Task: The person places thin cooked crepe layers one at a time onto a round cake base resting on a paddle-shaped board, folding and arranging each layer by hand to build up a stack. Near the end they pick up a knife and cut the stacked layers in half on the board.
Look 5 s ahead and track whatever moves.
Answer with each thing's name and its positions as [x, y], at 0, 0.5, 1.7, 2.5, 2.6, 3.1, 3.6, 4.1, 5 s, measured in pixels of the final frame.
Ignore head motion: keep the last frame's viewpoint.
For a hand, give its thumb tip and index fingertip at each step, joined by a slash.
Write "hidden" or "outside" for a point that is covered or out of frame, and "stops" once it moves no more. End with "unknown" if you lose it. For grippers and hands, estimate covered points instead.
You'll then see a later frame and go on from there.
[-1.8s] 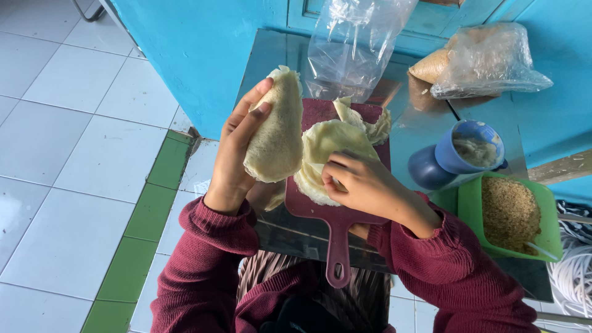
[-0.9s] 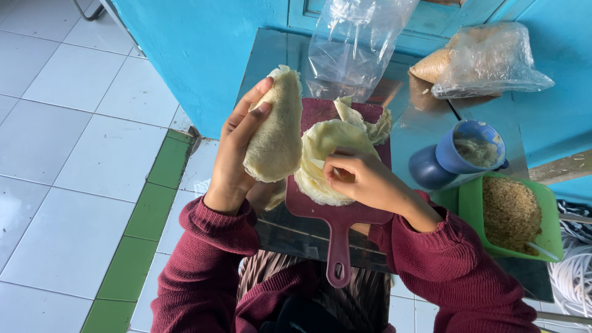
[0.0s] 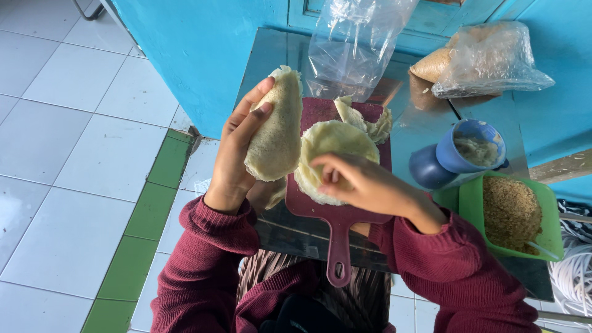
bunch of thin yellow crepes: [276, 127] [277, 121] [321, 122] [328, 126] [326, 126] [333, 132] [329, 145] [337, 161] [270, 108]
thin pale crepe: hidden hidden hidden [332, 142] [341, 140] [348, 132] [340, 129] [372, 125] [371, 120]
left hand: [265, 107]/[274, 80] [265, 108]/[269, 75] [304, 137]/[331, 124] [323, 161]/[334, 163] [318, 162]/[327, 166] [336, 184]/[330, 136] [319, 160]/[329, 152] [312, 155]/[331, 144] [242, 117]/[256, 96]
right hand: [325, 192]/[318, 171] [316, 185]/[308, 143] [335, 167]/[331, 146] [344, 147]/[345, 142] [356, 134]/[354, 131] [372, 121]/[373, 114] [339, 133]/[353, 126] [379, 105]/[391, 88] [371, 102]/[376, 85]

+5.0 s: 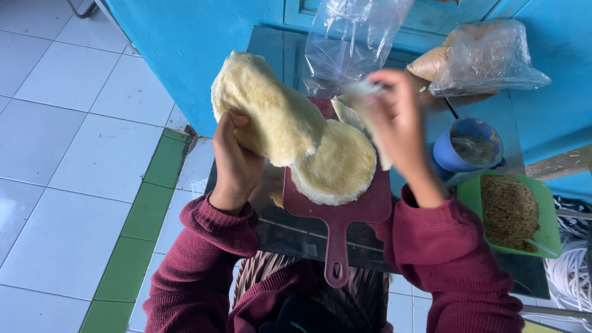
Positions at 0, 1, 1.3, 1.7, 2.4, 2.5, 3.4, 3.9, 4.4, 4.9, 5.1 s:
bunch of thin yellow crepes: [266, 107] [274, 112] [297, 114] [313, 122] [316, 122] [318, 123] [319, 123] [331, 150] [334, 169] [298, 150] [267, 122]
thin pale crepe: [368, 118] [334, 160] [332, 165] stops
thin pale crepe: hidden hidden hidden hidden hidden hidden [330, 143] [351, 130] [370, 143] [398, 108] [413, 114]
left hand: [238, 116]/[252, 95] [248, 119]/[263, 102] [262, 120]/[280, 105] [290, 130]/[309, 120] [294, 132]/[317, 122] [297, 145]/[319, 117] [321, 159]/[327, 135] [328, 163]/[329, 135] [318, 156]/[328, 157] [281, 139]/[298, 140] [256, 122]/[257, 116]
right hand: [368, 101]/[373, 83] [353, 147]/[353, 144] [361, 180]/[362, 171] [361, 187]/[361, 173] [365, 173]/[368, 165] [362, 155]/[365, 151] [344, 143]/[346, 138] [370, 118]/[368, 112] [366, 116]/[363, 91] [427, 79]/[425, 61] [418, 81]/[412, 69]

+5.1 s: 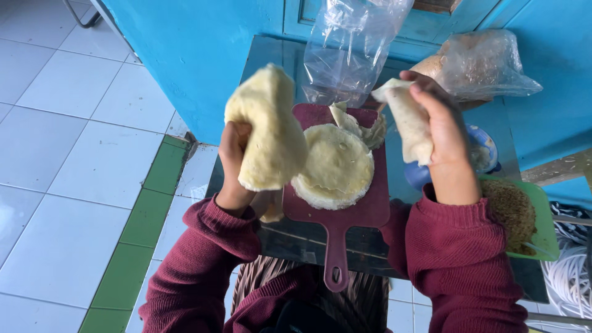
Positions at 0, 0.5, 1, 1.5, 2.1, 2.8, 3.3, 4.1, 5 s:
bunch of thin yellow crepes: [266, 128] [262, 124] [266, 128] [286, 105] [313, 119] [313, 125] [309, 123] [312, 125] [317, 147]
thin pale crepe: [410, 120] [332, 130] [331, 162] [331, 169] stops
thin pale crepe: hidden hidden hidden hidden hidden hidden hidden [325, 152] [331, 136]
left hand: [256, 128]/[257, 122] [264, 128]/[256, 122] [253, 123]/[264, 117] [275, 125]/[285, 107] [319, 157]/[324, 136] [315, 146]/[325, 140] [314, 145]/[321, 148] [321, 160]/[323, 140] [319, 145]/[322, 128]
right hand: [415, 88]/[409, 77] [323, 145]/[318, 129] [304, 188]/[316, 179] [309, 182]/[304, 147] [328, 159]/[334, 147] [339, 157]/[340, 149] [330, 159]/[336, 150] [336, 152]/[338, 148] [347, 144]/[341, 132]

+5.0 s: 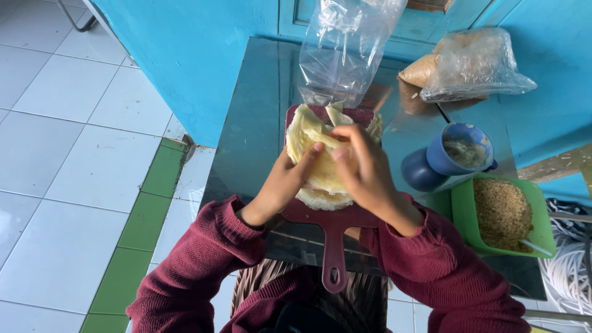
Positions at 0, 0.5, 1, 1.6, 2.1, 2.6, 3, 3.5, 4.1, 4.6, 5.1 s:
bunch of thin yellow crepes: [314, 148] [321, 162] [313, 160] [268, 157] [267, 152] [263, 151] [264, 153] [279, 141] [313, 139] stops
thin pale crepe: [328, 137] [356, 145] [360, 139] [377, 130] [375, 122] [329, 162] [329, 163] [328, 170] stops
left hand: [316, 145]/[319, 128] [314, 144]/[321, 137] [298, 146]/[304, 133] [249, 130]/[286, 113] [249, 127]/[280, 117] [243, 130]/[273, 119] [246, 130]/[275, 120] [269, 129]/[284, 117] [309, 154]/[316, 130] [318, 160]/[319, 130] [324, 165]/[322, 138]
right hand: [344, 144]/[338, 132] [357, 120]/[355, 124] [387, 98]/[369, 107] [408, 85]/[388, 95] [385, 94]/[378, 90] [313, 183]/[308, 177] [310, 188]/[309, 182] [356, 139]/[344, 138] [333, 154]/[334, 143] [331, 158]/[338, 143] [336, 155]/[341, 151]

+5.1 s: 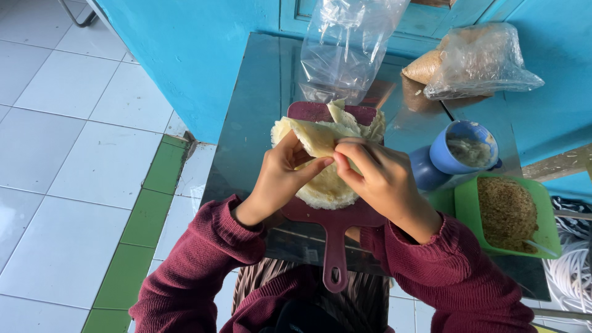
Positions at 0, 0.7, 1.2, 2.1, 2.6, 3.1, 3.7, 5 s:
bunch of thin yellow crepes: [312, 135] [311, 134] [312, 138] [313, 136] [319, 144] [321, 149] [321, 154] [336, 158]
thin pale crepe: hidden [340, 146] [333, 150] [344, 146] [342, 146] [337, 154] [338, 150] [347, 130]
left hand: [326, 162]/[324, 135] [324, 162]/[326, 132] [324, 166]/[326, 134] [320, 160]/[321, 148] [330, 163]/[337, 148] [322, 166]/[324, 152] [325, 163]/[324, 151] [327, 175]/[333, 155]
right hand: [338, 153]/[343, 149] [347, 140]/[350, 136] [340, 157]/[330, 152] [355, 133]/[358, 128] [355, 144]/[347, 131] [337, 156]/[333, 142] [325, 150]/[335, 137] [352, 124]/[365, 121]

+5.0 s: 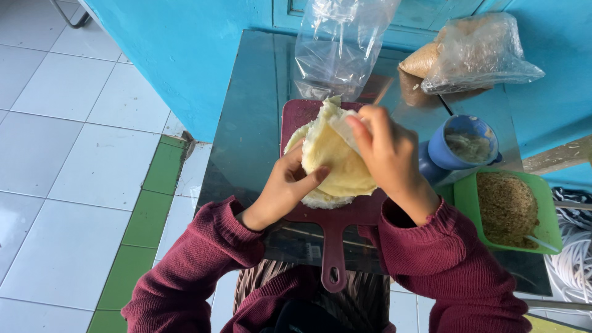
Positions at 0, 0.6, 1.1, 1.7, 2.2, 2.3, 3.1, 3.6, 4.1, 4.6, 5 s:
bunch of thin yellow crepes: [335, 155] [292, 140] [257, 121] [264, 122] [267, 126] [269, 126] [296, 124] stops
thin pale crepe: [345, 127] [383, 117] [371, 117] [328, 157] [327, 160] [327, 159] [333, 157] [335, 154] [335, 154] [334, 156] [334, 160]
left hand: [326, 172]/[331, 152] [245, 138]/[275, 118] [226, 121]/[252, 101] [232, 122]/[257, 105] [236, 122]/[265, 106] [239, 122]/[265, 106] [272, 121]/[288, 104] [274, 123]/[290, 108] stops
right hand: [350, 120]/[363, 117] [417, 75]/[410, 81] [392, 78]/[388, 83] [327, 183]/[318, 163] [324, 195]/[324, 183] [328, 193]/[332, 184] [355, 170]/[354, 167] [352, 167]/[355, 163] [352, 173]/[353, 169] [350, 175]/[350, 171] [352, 202]/[357, 193]

